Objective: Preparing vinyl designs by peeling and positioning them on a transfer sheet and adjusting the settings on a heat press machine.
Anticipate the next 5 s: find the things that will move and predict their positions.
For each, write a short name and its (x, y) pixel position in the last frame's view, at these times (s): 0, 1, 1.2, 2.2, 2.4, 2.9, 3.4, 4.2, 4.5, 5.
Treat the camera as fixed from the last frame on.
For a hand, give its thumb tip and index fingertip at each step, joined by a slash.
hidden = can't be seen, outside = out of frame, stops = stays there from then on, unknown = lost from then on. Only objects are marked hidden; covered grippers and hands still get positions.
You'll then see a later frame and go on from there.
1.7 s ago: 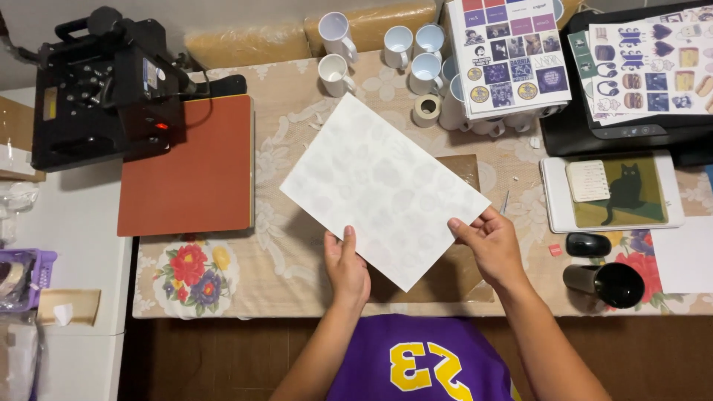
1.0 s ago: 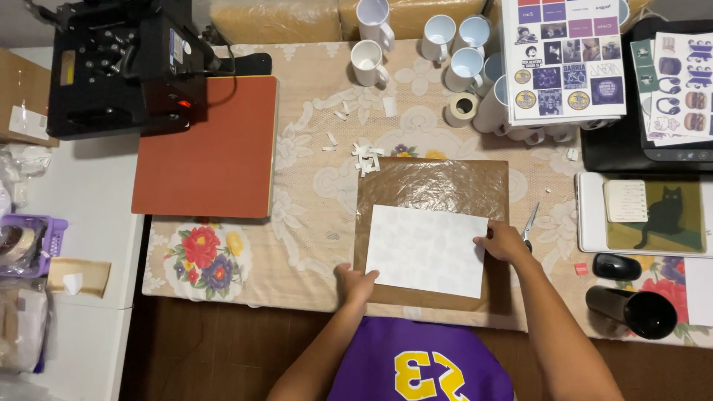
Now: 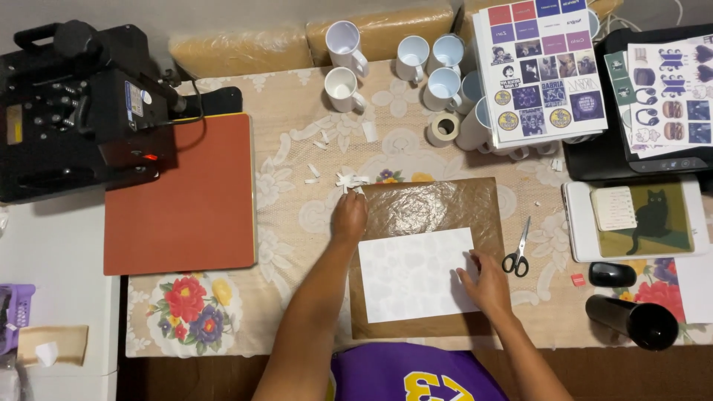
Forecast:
small white tape strip: hidden hidden (350, 190) (433, 271) (440, 280) (439, 286) (431, 288) (482, 243) (482, 252) (443, 264)
left hand: (364, 202)/(361, 205) (362, 203)/(362, 201) (360, 205)/(358, 205) (424, 269)/(428, 268) (428, 276)/(433, 275) (430, 281)/(437, 287) (424, 286)/(432, 295) (357, 225)/(360, 226) (312, 177)/(315, 172) (424, 248)/(432, 249)
right hand: (458, 269)/(472, 251) (444, 288)/(449, 271) (440, 287)/(446, 271) (444, 277)/(440, 281) (453, 282)/(446, 290) (445, 292)/(440, 288) (434, 292)/(432, 288) (494, 240)/(485, 237) (495, 253)/(488, 247) (450, 274)/(445, 265)

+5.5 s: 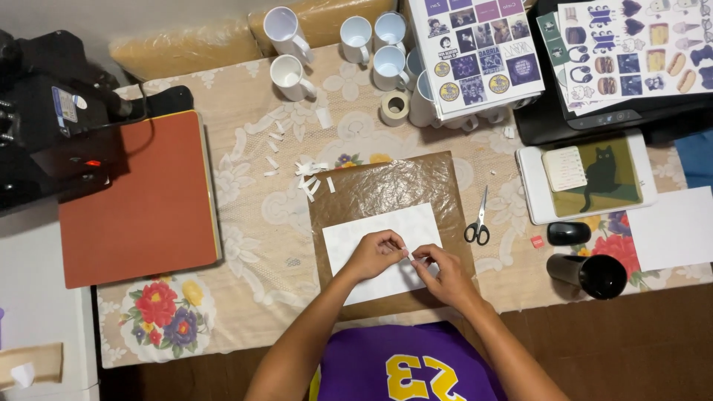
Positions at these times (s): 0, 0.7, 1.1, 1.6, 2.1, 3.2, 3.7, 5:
white printed transfer sheet: (385, 254) (386, 253) (389, 255) (388, 257) (387, 258) (387, 262) (389, 266) (404, 265)
small white tape strip: (409, 255) (394, 230) (396, 231) (412, 214) (417, 214) (421, 215) (424, 220) hidden
left hand: (405, 254)/(405, 244) (398, 242)/(396, 229) (402, 240)/(398, 228) (410, 225)/(408, 216) (407, 217)/(405, 209) (409, 217)/(409, 215) (412, 225)/(410, 225) (336, 200)/(333, 197)
right hand: (416, 264)/(414, 255) (430, 228)/(444, 218) (422, 218)/(426, 214) (423, 219)/(422, 209) (420, 221)/(420, 210) (421, 220)/(421, 210) (421, 225)/(421, 214) (438, 228)/(449, 213)

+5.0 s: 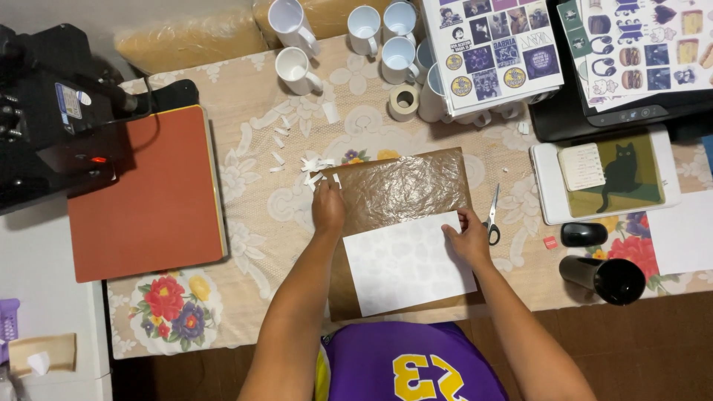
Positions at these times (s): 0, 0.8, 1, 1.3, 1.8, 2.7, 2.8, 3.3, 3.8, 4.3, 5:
small white tape strip: (336, 179) (407, 238) (413, 251) (419, 266) (396, 264) (405, 220) (403, 221) (384, 253) (392, 234) (395, 231) (400, 226)
left hand: (341, 197)/(338, 195) (401, 234)/(407, 232) (406, 244)/(413, 244) (413, 257)/(419, 259) (400, 259)/(400, 258) (275, 163)/(279, 159) (297, 170)/(302, 169) (385, 248)/(385, 239) (396, 242)/(394, 232) (397, 240)/(394, 228) (397, 232)/(397, 225)
right hand: (444, 227)/(456, 212) (406, 243)/(405, 241) (412, 255)/(411, 252) (418, 265)/(416, 263) (402, 267)/(399, 264) (425, 225)/(422, 222) (420, 227)/(417, 223) (396, 259)/(392, 258) (428, 249)/(429, 209) (424, 247)/(426, 223) (407, 241)/(409, 227)

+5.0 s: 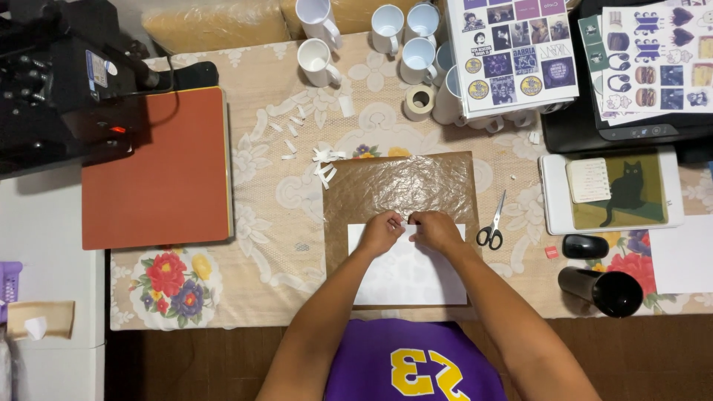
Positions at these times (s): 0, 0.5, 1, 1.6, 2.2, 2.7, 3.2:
left hand: (401, 230)/(402, 223) (400, 229)/(400, 223) (400, 229)/(399, 223) (398, 230)/(394, 218) (400, 232)/(399, 232) (402, 238)/(398, 238) (400, 234)/(395, 233)
right hand: (410, 240)/(413, 227) (411, 239)/(413, 228) (410, 240)/(412, 229) (409, 239)/(411, 227) (410, 240)/(412, 225) (411, 244)/(414, 231) (429, 232)/(432, 225)

